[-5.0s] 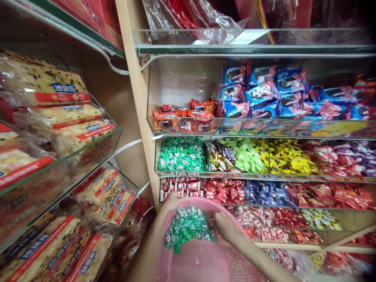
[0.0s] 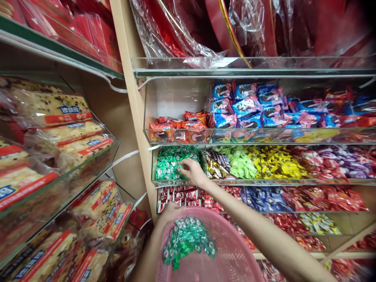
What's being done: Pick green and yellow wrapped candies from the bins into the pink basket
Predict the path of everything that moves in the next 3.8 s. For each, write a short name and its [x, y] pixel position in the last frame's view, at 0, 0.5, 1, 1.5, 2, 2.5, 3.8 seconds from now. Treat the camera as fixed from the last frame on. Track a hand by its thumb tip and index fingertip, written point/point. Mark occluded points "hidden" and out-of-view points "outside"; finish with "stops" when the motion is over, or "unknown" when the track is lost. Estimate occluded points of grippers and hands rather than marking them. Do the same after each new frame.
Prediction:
pink plastic basket: [207, 252] [208, 267] [208, 261] [207, 255] [208, 254] [209, 258] [208, 259]
green wrapped candy: [178, 167] [207, 219] hidden hidden hidden hidden hidden
green wrapped candy: hidden hidden hidden hidden hidden [194, 168] [200, 221]
right hand: [179, 170]/[178, 167] [205, 224]/[208, 223] [210, 228]/[210, 225] [194, 168]/[191, 168] [192, 165]/[191, 165] [193, 168]/[192, 170] [202, 222]/[200, 222]

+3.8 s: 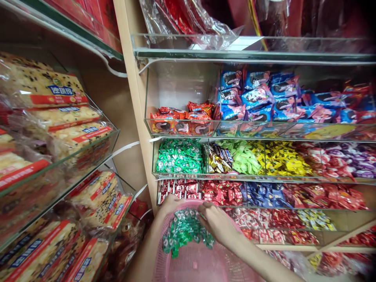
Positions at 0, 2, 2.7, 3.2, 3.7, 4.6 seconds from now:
green wrapped candy: hidden [186, 169] [206, 221] hidden hidden hidden
right hand: [202, 214]/[200, 214] [188, 169]/[188, 168] [214, 224]/[207, 220] outside/[192, 270] unknown

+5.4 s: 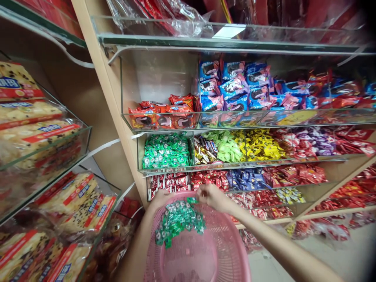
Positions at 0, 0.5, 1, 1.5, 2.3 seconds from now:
pink plastic basket: [196, 242] [196, 243] [196, 242] [198, 263] outside
green wrapped candy: [192, 201] [197, 219] hidden hidden hidden
left hand: [177, 194]/[166, 200] [177, 193]/[166, 200] [177, 193]/[168, 201] [181, 194]/[172, 202] [193, 208]/[182, 217]
right hand: [200, 199]/[198, 201] [201, 216]/[197, 209] [235, 247]/[226, 237] [244, 266]/[230, 244] outside

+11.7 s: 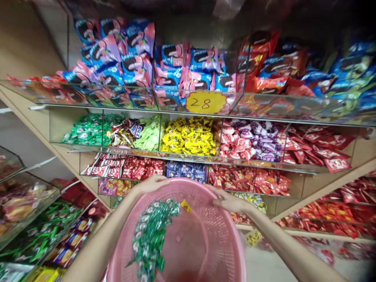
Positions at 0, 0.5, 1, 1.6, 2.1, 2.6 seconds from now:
pink plastic basket: [177, 237] [182, 217] [183, 212] [181, 231] [180, 230] [182, 217]
yellow wrapped candy: hidden hidden [199, 139] [199, 168] [184, 207] [183, 206]
right hand: [214, 203]/[199, 185] [208, 189]/[204, 180] [203, 142]/[201, 142] [203, 170]/[197, 163] [182, 199]/[181, 194] [183, 196]/[179, 197]

